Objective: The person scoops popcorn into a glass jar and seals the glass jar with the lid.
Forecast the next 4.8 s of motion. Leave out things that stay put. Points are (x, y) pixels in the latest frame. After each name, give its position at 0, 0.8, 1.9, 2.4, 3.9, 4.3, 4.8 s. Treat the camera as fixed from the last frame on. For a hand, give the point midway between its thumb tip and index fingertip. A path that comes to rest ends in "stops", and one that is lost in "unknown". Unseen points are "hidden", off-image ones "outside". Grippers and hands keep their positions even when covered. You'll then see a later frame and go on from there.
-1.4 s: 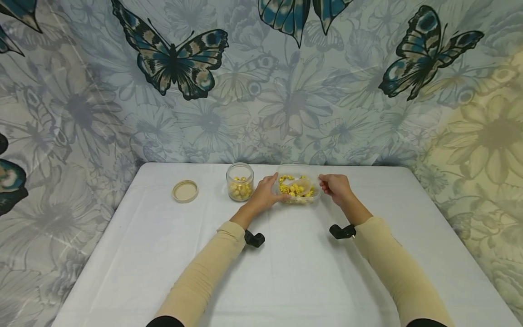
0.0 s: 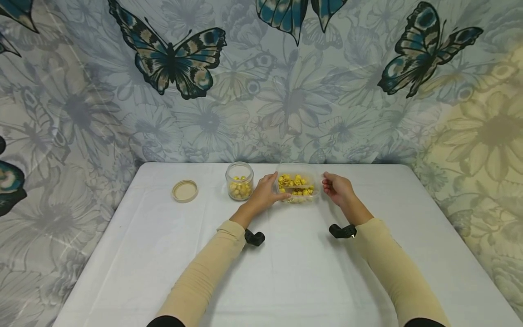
translucent plastic scoop: (301, 182) (301, 181) (300, 182) (301, 181) (301, 166) (298, 162) (290, 159)
right hand: (331, 174) (335, 174) (334, 173) (335, 173) (336, 155) (332, 151) (324, 149)

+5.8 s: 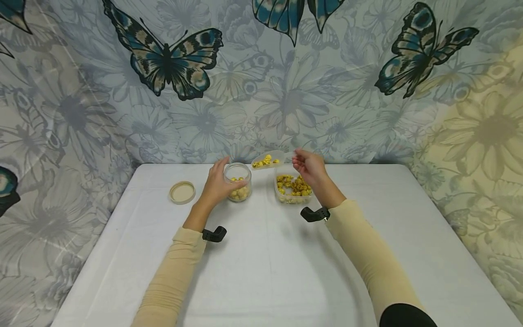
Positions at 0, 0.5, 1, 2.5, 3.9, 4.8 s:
translucent plastic scoop: (270, 160) (268, 161) (262, 158) (257, 155) (254, 159) (258, 160)
right hand: (303, 149) (299, 148) (291, 142) (278, 134) (274, 140) (284, 142)

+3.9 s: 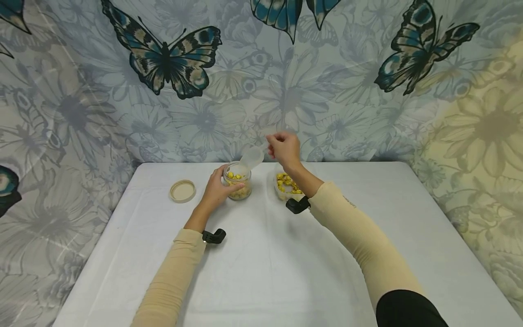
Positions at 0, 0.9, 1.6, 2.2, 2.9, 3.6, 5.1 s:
translucent plastic scoop: (253, 157) (257, 158) (257, 159) (261, 157) (268, 156) (286, 153) (308, 157)
left hand: (243, 173) (242, 174) (242, 174) (242, 174) (243, 170) (254, 165) (283, 177)
right hand: (274, 138) (283, 140) (284, 141) (289, 139) (298, 136) (315, 133) (327, 137)

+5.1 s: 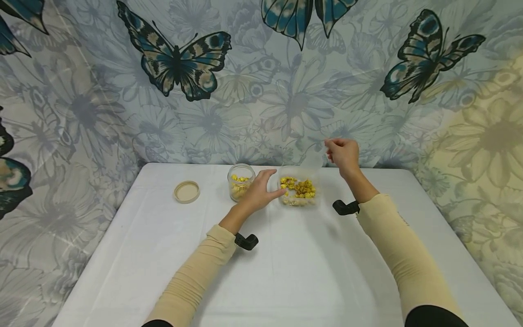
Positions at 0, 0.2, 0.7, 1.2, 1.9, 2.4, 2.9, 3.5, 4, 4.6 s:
translucent plastic scoop: (313, 162) (314, 164) (316, 170) (312, 176) (305, 185) stops
right hand: (332, 142) (333, 145) (329, 147) (321, 153) (329, 170) (328, 177) (329, 176) (331, 178) stops

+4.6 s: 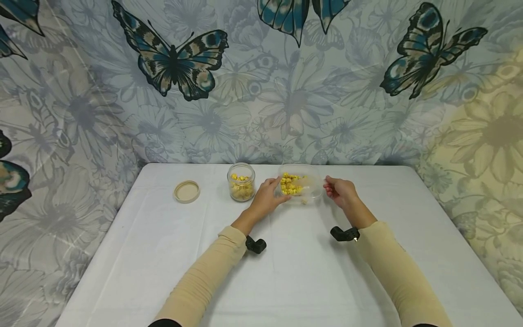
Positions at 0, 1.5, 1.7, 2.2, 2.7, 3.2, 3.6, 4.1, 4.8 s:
translucent plastic scoop: (304, 184) (304, 184) (304, 184) (305, 184) (305, 184) (305, 184) (305, 182) (306, 178) (301, 165)
right hand: (333, 178) (338, 177) (339, 176) (339, 176) (338, 175) (339, 174) (339, 171) (340, 164) (334, 154)

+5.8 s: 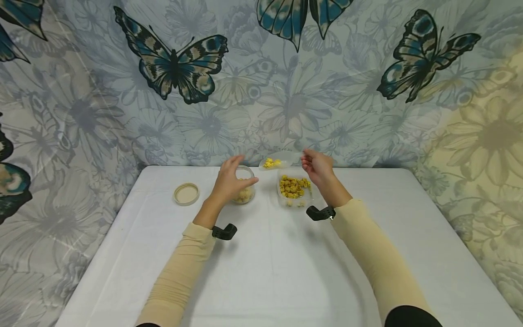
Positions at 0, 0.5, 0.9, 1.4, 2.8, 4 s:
translucent plastic scoop: (279, 161) (272, 162) (269, 163) (267, 164) (265, 161) (266, 159)
left hand: (257, 166) (248, 169) (244, 175) stops
right hand: (311, 149) (302, 150) (300, 150) (299, 150) (292, 141) (296, 145)

